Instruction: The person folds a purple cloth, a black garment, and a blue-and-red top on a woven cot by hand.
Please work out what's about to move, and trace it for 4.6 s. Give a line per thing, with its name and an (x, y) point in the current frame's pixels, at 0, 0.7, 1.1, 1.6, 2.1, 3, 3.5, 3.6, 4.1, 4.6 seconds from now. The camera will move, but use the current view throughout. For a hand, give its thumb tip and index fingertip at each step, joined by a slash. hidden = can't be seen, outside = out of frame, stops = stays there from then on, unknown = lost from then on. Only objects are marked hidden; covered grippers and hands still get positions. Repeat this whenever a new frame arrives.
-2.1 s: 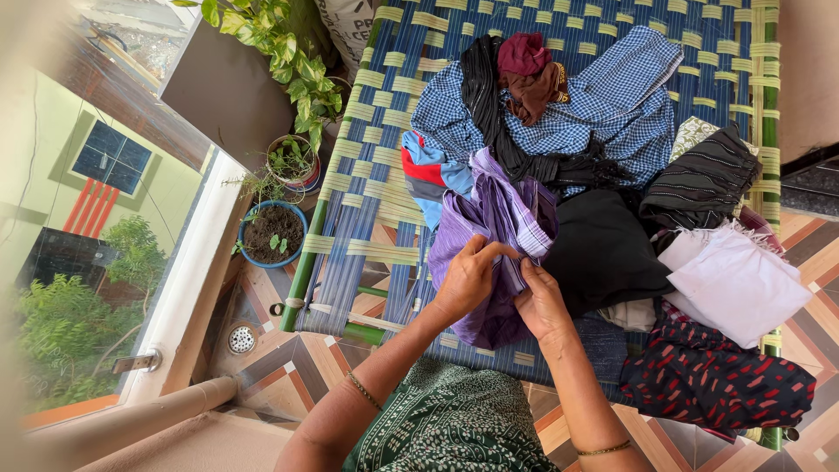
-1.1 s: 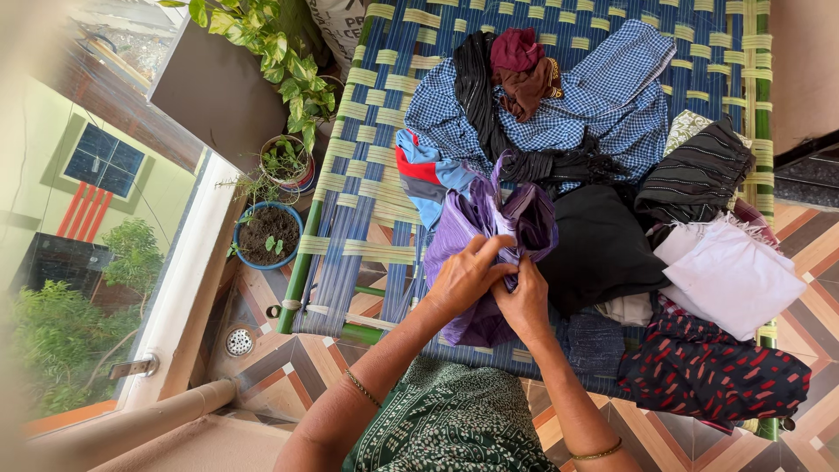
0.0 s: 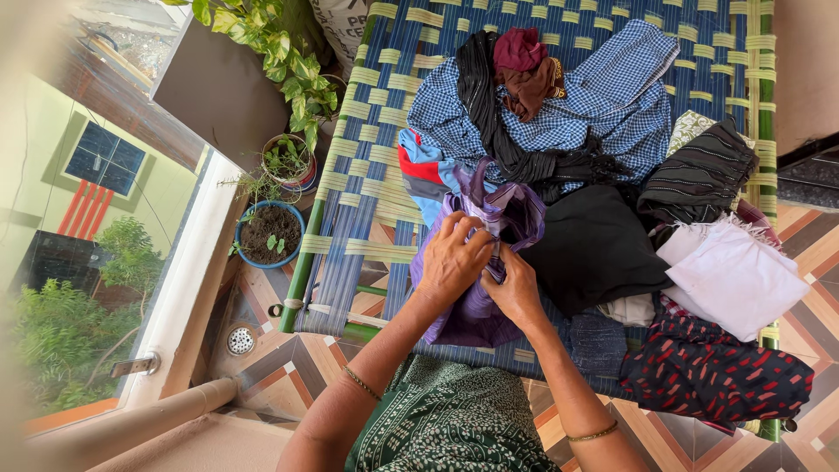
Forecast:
purple striped cloth: (485, 252) (453, 257) (446, 257) (445, 258) (440, 257) (442, 269) (442, 268) (442, 269) (440, 259) (433, 261)
left hand: (489, 247)/(485, 236) (490, 272)/(491, 260) (480, 255)/(476, 250) (487, 268)/(481, 242) (478, 242)/(474, 236) (477, 237)/(464, 234) (437, 174)/(434, 183) (456, 211)/(445, 192) (377, 244)/(381, 221) (452, 299)/(471, 274)
right hand: (482, 273)/(491, 243) (481, 273)/(497, 229) (477, 273)/(502, 220) (481, 275)/(496, 219) (466, 270)/(496, 249) (474, 288)/(465, 259) (481, 281)/(480, 244) (483, 270)/(487, 233) (484, 261)/(476, 242) (527, 320)/(531, 304)

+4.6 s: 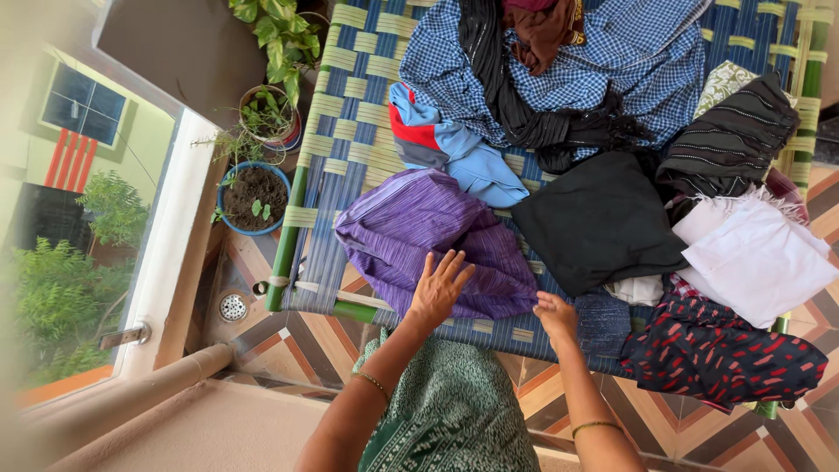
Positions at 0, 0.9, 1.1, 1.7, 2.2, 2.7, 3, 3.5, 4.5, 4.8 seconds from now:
purple striped cloth: (433, 245) (439, 256) (453, 244) (545, 222) (584, 264) (594, 237) (583, 215) (537, 228) (484, 230) (480, 225)
left hand: (452, 290)/(472, 263) (427, 304)/(440, 293) (430, 324)/(435, 307) (406, 209)/(403, 169) (411, 165)/(447, 144) (515, 235)/(510, 202) (506, 195)/(502, 208) (493, 134)/(499, 143) (458, 338)/(429, 327) (454, 314)/(448, 314)
right hand: (532, 306)/(537, 288) (500, 261)/(494, 258) (515, 224)/(507, 219) (623, 197)/(607, 183) (696, 224)/(678, 210) (694, 186)/(674, 174) (730, 156)/(710, 146) (708, 159)/(688, 133) (555, 329)/(555, 299) (539, 353)/(531, 310)

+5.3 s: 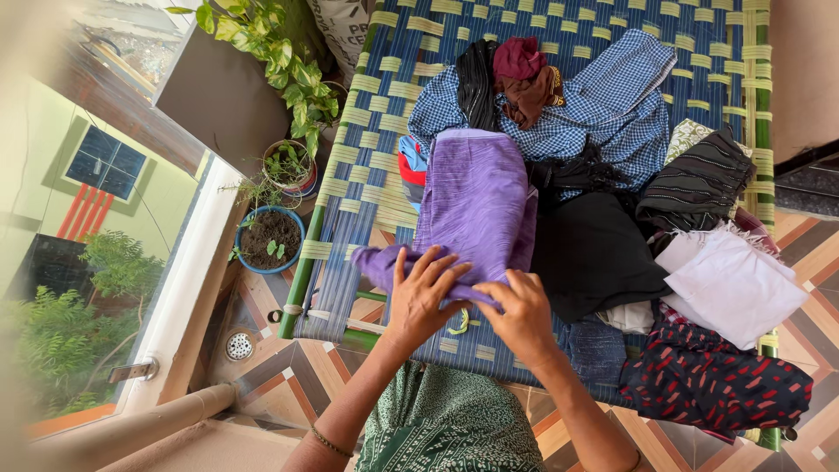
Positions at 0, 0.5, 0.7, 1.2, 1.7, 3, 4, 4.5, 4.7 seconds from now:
purple striped cloth: (472, 216) (448, 242) (440, 256) (468, 248) (494, 246) (486, 233) (475, 238) stops
left hand: (470, 313)/(465, 258) (465, 251)/(480, 238) (491, 237)/(507, 222) (485, 199)/(503, 191) (352, 268)/(372, 268) (516, 250)/(491, 238) (474, 257)/(461, 242) (489, 261)/(477, 243) (498, 262)/(488, 241)
right hand: (475, 299)/(482, 288) (492, 291)/(525, 244) (493, 285)/(510, 260) (553, 258)/(561, 250) (529, 309)/(538, 285) (498, 273)/(502, 271) (521, 267)/(527, 245) (586, 243)/(596, 238) (562, 277)/(581, 262)

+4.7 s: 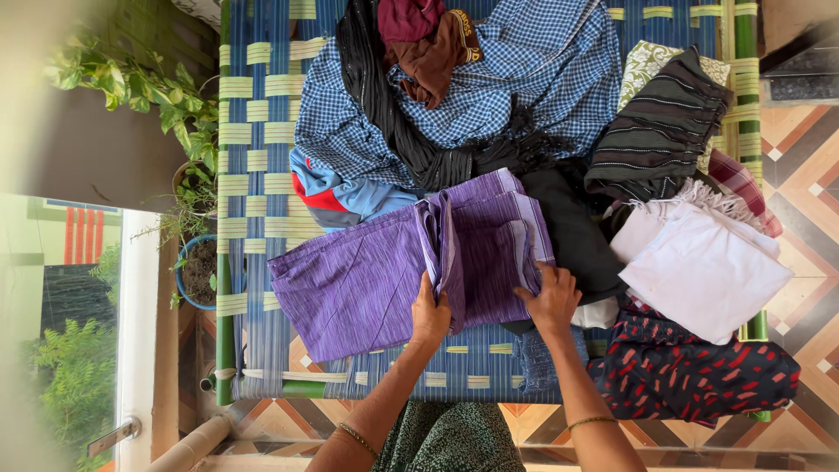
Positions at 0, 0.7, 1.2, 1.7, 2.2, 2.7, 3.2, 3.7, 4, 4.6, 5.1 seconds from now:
purple striped cloth: (413, 266) (418, 266) (415, 266) (380, 282) (367, 288) (367, 301) (373, 300) (379, 305) (391, 303) (368, 307) (354, 315)
left hand: (442, 294)/(428, 268) (516, 296)/(496, 268) (480, 309)/(473, 291) (418, 309)/(422, 301) (393, 324)/(381, 307) (398, 342)/(389, 330) (404, 357)/(388, 335) (398, 334)/(385, 318) (404, 325)/(417, 319) (364, 355)/(342, 340) (355, 371)/(337, 353)
right hand: (523, 291)/(541, 270) (567, 271)/(554, 276) (503, 288)/(555, 278) (454, 316)/(456, 284) (420, 327)/(418, 325) (396, 315)/(378, 285) (443, 302)/(470, 278) (444, 337)/(452, 322) (427, 354)/(443, 331) (404, 343)/(416, 312) (369, 360)/(399, 332)

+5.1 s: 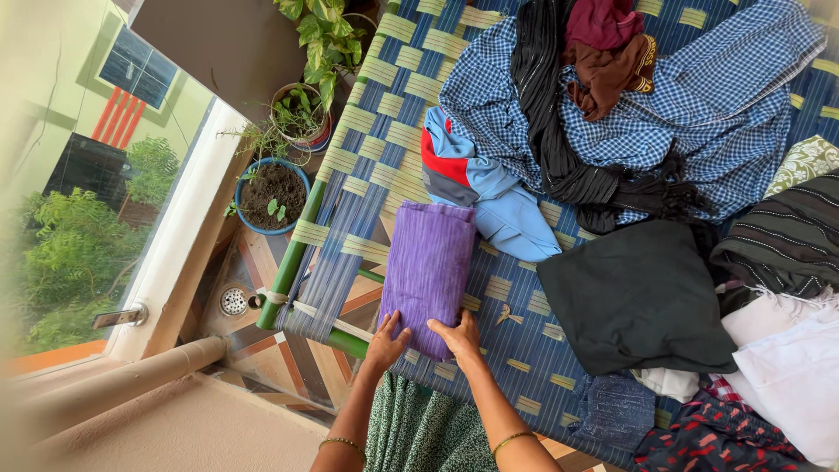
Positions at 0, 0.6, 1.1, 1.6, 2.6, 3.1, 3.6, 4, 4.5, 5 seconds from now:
purple striped cloth: (427, 275) (467, 274) (565, 308) (668, 328) (706, 364) (715, 391) (723, 471) outside (774, 453) (785, 465)
left hand: (412, 326)/(396, 304) (416, 285)/(438, 288) (516, 266)/(497, 255) (599, 328)/(631, 290) (583, 334)/(636, 332) (602, 361)/(657, 369) (621, 441)/(684, 463) outside (632, 409)/(673, 412) (620, 389)/(660, 383)
right hand: (428, 322)/(460, 309) (506, 317)/(505, 293) (584, 369)/(589, 334) (618, 367)/(657, 348) (723, 383)/(708, 362) (722, 405)/(702, 382) (701, 471)/(692, 457) outside (683, 421)/(714, 435) (688, 424)/(722, 444)

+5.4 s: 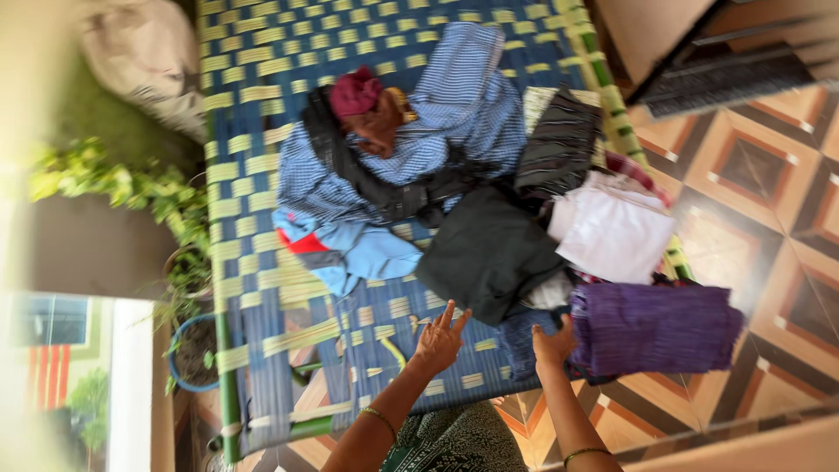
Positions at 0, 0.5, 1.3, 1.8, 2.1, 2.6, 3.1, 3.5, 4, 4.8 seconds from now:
black pinstriped fringed scarf: (374, 190) (374, 190) (374, 190) (376, 215) (369, 258) (376, 278) (386, 310) (385, 317) (450, 303) (409, 273)
left hand: (460, 344)/(467, 310) (430, 313)/(424, 278) (427, 285)/(415, 257) (374, 289)/(382, 288) (387, 296)/(384, 283) (402, 325)/(418, 290) (374, 293)/(401, 303) (374, 247)/(395, 239) (454, 246)/(439, 267) (201, 255)/(231, 258)
right hand: (534, 321)/(569, 311) (455, 294)/(456, 285) (423, 218)/(429, 211) (414, 278)/(413, 279) (421, 333)/(417, 330) (455, 259)/(453, 269) (432, 321)/(410, 298) (446, 319)/(438, 299) (476, 264)/(466, 243) (579, 122)/(584, 113)

